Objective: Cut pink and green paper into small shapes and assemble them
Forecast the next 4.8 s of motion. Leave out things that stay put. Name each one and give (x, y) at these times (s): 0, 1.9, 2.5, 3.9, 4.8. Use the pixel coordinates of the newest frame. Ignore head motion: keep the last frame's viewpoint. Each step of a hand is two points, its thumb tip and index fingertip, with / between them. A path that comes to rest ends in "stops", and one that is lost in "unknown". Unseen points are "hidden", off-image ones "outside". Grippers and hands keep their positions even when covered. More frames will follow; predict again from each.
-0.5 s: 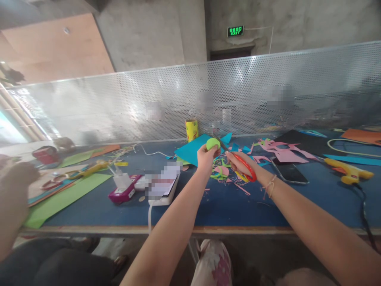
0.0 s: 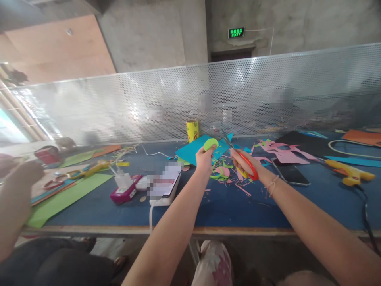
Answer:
small green paper disc: (211, 144) (213, 147) (224, 155) (212, 147) (215, 146)
left hand: (216, 145)/(213, 147) (218, 146)/(214, 148) (229, 153)/(220, 155) (215, 145)/(211, 148) (217, 145)/(211, 151)

